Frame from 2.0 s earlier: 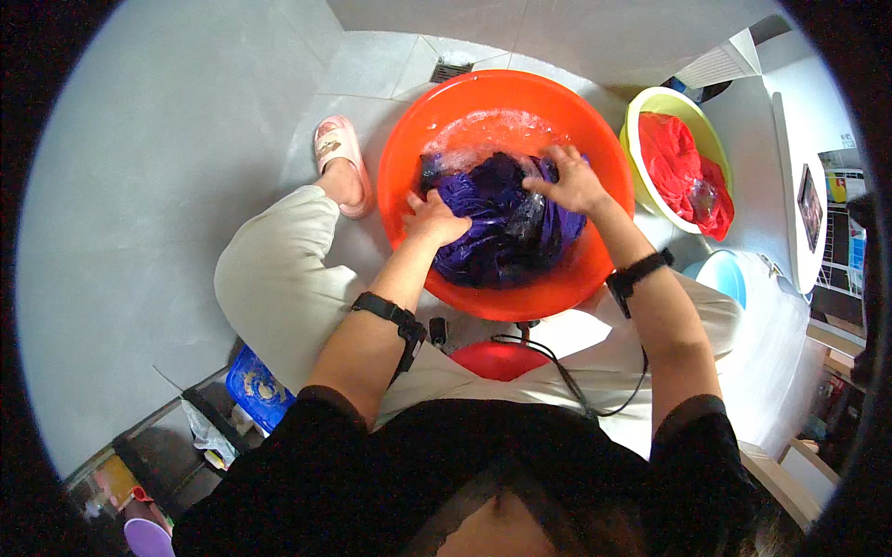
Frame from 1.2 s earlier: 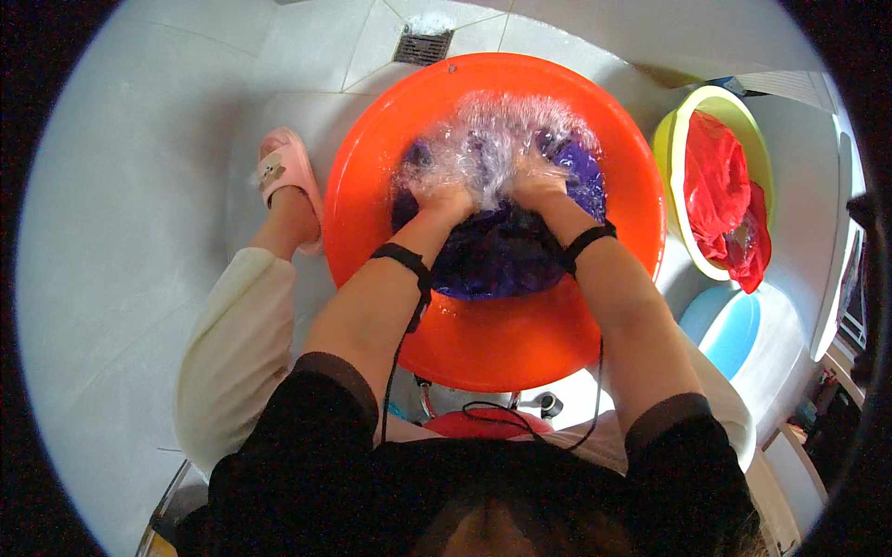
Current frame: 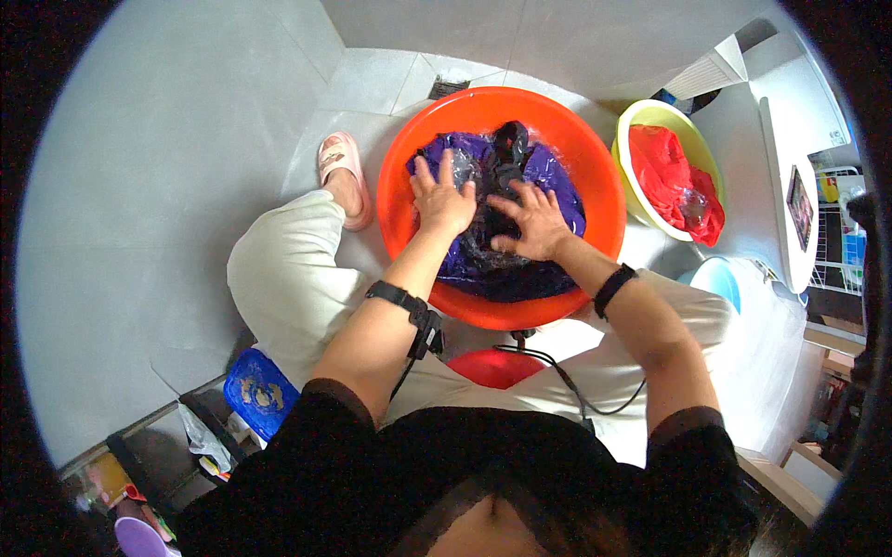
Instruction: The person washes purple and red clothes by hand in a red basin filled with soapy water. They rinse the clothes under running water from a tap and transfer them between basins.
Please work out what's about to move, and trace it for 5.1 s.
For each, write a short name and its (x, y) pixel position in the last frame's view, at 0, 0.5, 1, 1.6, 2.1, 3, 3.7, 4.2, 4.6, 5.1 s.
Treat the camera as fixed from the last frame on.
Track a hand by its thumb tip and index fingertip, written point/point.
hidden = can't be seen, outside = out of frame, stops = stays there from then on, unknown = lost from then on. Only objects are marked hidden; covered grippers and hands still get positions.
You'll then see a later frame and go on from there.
purple garment: (498, 212) (498, 210) (504, 210) (495, 229) (500, 230) (499, 211) (504, 202) (505, 184) (502, 206) (550, 111)
left hand: (471, 184)/(444, 149) (492, 216)/(474, 194) (495, 186)/(475, 178) (482, 185)/(492, 167) (475, 176)/(473, 166) (494, 196)/(487, 180) (485, 262)/(464, 219) (486, 218)/(461, 186) (453, 209)/(460, 215) (413, 58)/(433, 69)
right hand: (496, 241)/(493, 198) (486, 228)/(492, 193) (494, 192)/(505, 175) (522, 219)/(525, 205) (506, 177)/(513, 165) (511, 189)/(511, 176) (504, 275)/(484, 248) (512, 233)/(500, 219) (525, 217)/(525, 208) (663, 62)/(650, 57)

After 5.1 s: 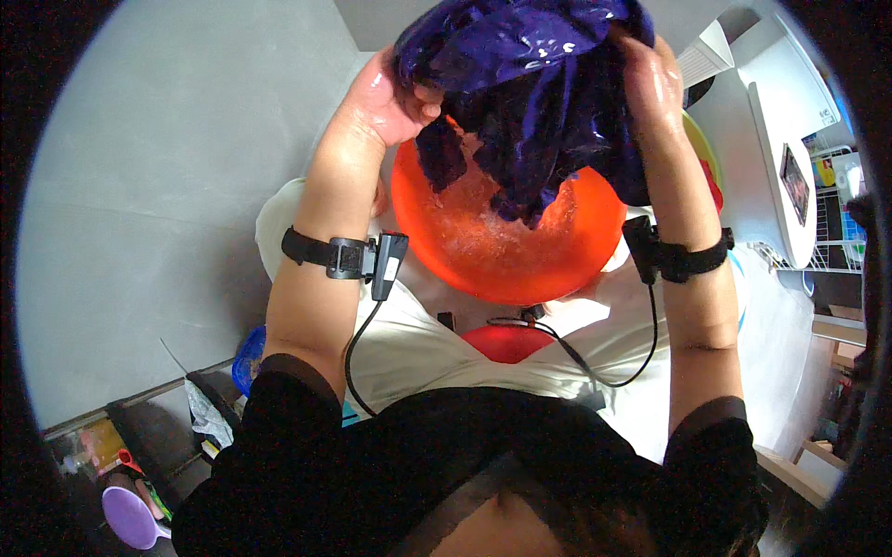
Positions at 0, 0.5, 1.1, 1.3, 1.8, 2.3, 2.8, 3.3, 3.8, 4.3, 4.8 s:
purple garment: (530, 84) (514, 192) (509, 190) (508, 186) (500, 169) (529, 105) (584, 78) (566, 113) (515, 176) (514, 188) (512, 183)
left hand: (411, 44)/(426, 51) (465, 166)/(467, 164) (498, 191)/(509, 213) (428, 144)/(469, 162) (434, 81)/(436, 67) outside outside (421, 55)/(425, 56) (463, 217)/(465, 181) (473, 215)/(463, 190) (463, 227)/(463, 211)
right hand: (626, 34)/(618, 34) (569, 206)/(574, 178) (492, 162)/(490, 153) (518, 153)/(506, 135) (543, 252)/(540, 159) (516, 173)/(567, 124) unknown

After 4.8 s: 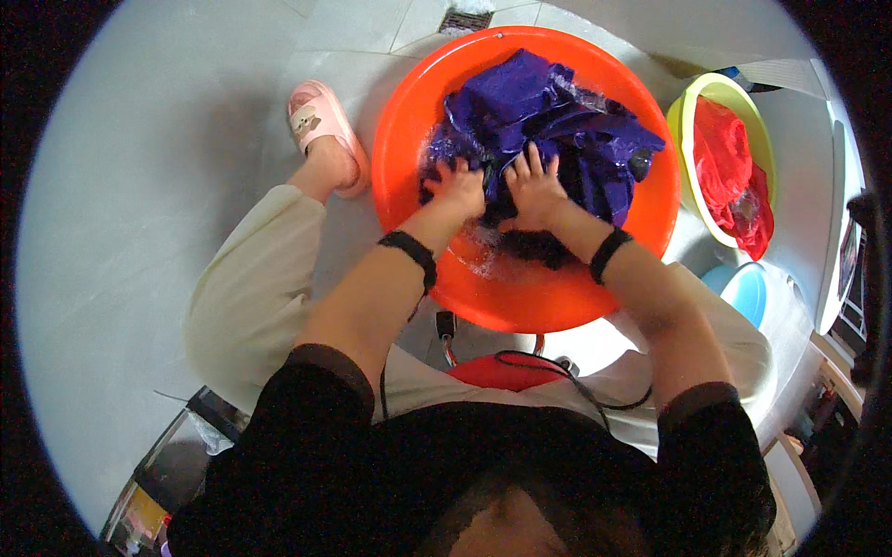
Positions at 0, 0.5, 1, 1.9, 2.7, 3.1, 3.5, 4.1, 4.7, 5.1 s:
purple garment: (541, 153) (538, 173) (536, 164) (546, 191) (529, 160) (524, 160) (521, 173) (532, 154) (524, 163) (525, 152)
left hand: (475, 202)/(475, 177) (490, 246)/(482, 218) (472, 207)/(473, 206) (510, 114)/(480, 52) (510, 175)/(499, 142) (517, 163)/(499, 135) unknown
right hand: (506, 226)/(512, 164) (511, 242)/(508, 218) (512, 250)/(512, 203) (576, 151)/(640, 85) (515, 172)/(523, 129) (519, 171)/(529, 128) (516, 214)/(526, 172) (534, 186)/(534, 136) (549, 247)/(531, 210) (539, 236)/(530, 191)

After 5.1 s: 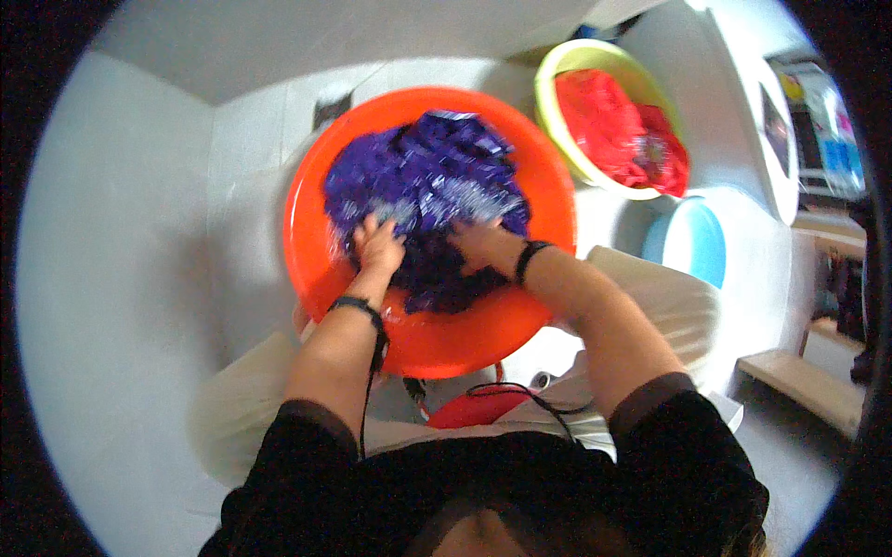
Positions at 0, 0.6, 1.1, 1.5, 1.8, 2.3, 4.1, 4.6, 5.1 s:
purple garment: (426, 206) (434, 247) (403, 241) (398, 163) (534, 78) hidden (505, 82) (447, 91) (356, 83)
left hand: (403, 242)/(395, 219) (306, 135)/(312, 94) (315, 122)/(317, 106) (129, 114)/(140, 109) (155, 107)/(201, 86) (239, 134)/(239, 92) (405, 226)/(155, 49) (400, 83)/(247, 29) (192, 47)/(251, 1)
right hand: (468, 276)/(445, 239) (454, 268)/(473, 161) (375, 223)/(420, 137) (477, 36)/(459, 49) unknown

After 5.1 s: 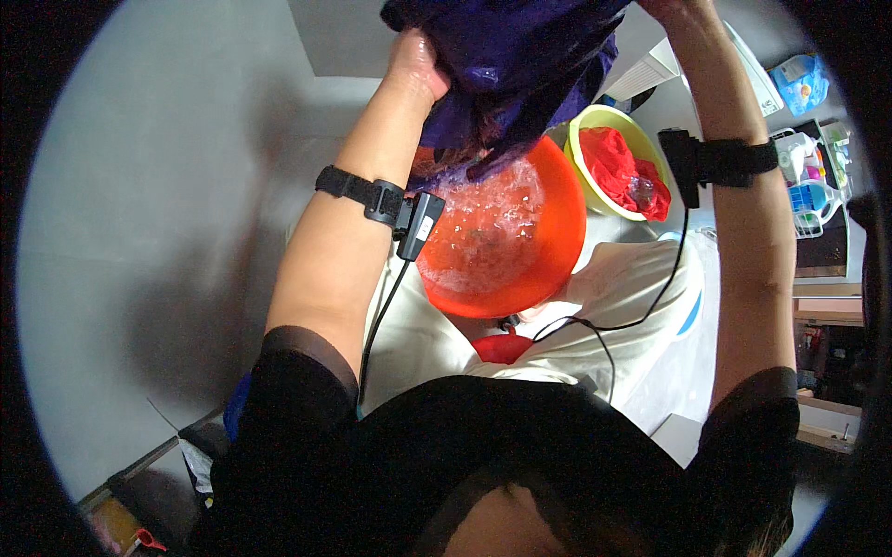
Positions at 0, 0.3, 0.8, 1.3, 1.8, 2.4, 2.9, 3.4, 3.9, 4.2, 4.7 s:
purple garment: (509, 70) (539, 112) (518, 94) (506, 121) (536, 77) (677, 118) (621, 180) (624, 177) stops
large red basin: (481, 216) (481, 216) (481, 216) (481, 216) (481, 216) (481, 216) (481, 216) (481, 216) (474, 211) (450, 195) (414, 150)
left hand: (448, 8)/(466, 7) (536, 95)/(538, 89) (474, 4)/(483, 3) (496, 48)/(519, 56) (483, 40)/(467, 20) (483, 73)/(456, 58) (465, 121)/(451, 105) (491, 309)/(474, 327) (476, 285)/(483, 291) (421, 269)/(424, 272) (385, 219)/(375, 222)
right hand: outside outside outside (556, 101)/(511, 99) (610, 82)/(565, 69) (725, 107)/(705, 98) (631, 193)/(635, 200) (643, 180)/(655, 201) (550, 238)/(557, 252) (520, 244)/(521, 254) (435, 217)/(428, 217)

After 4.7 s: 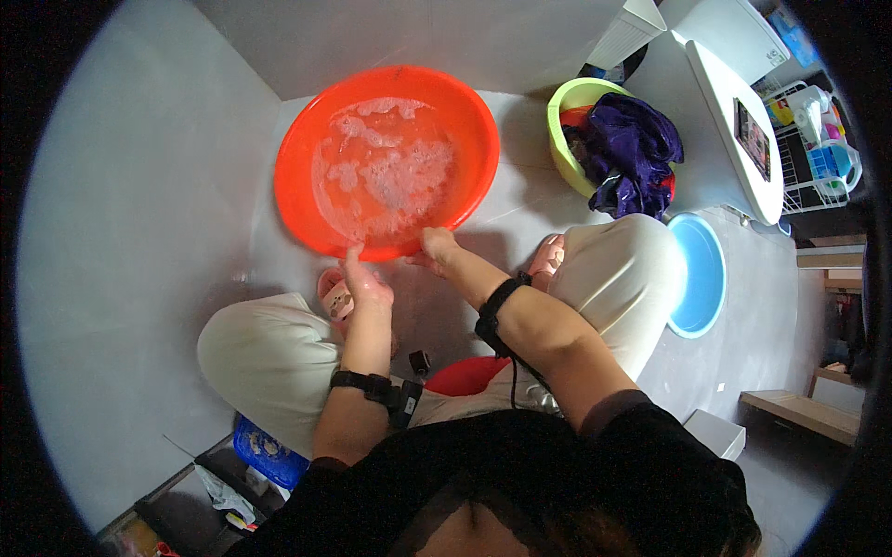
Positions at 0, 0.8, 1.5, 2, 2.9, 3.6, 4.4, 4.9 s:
large red basin: (386, 163) (374, 154) (373, 150) (373, 150) (373, 150) (373, 150) (354, 155) (310, 185)
yellow-green basin with red clothes: (608, 141) (608, 141) (608, 141) (608, 141) (609, 143) (553, 144) (539, 140) (492, 128)
left hand: (358, 245)/(354, 246) (401, 244)/(364, 231) (454, 236)/(414, 197) (440, 164)/(416, 134) (508, 221)/(492, 209) (474, 217)/(461, 226) (352, 233)/(350, 233) (304, 293)/(295, 287)
right hand: (416, 231)/(411, 231) (427, 209)/(432, 208) (530, 185)/(527, 190) (549, 162)/(541, 169) (584, 165)/(574, 165) (556, 201)/(549, 205) (542, 191)/(535, 193) (515, 177)/(510, 179)

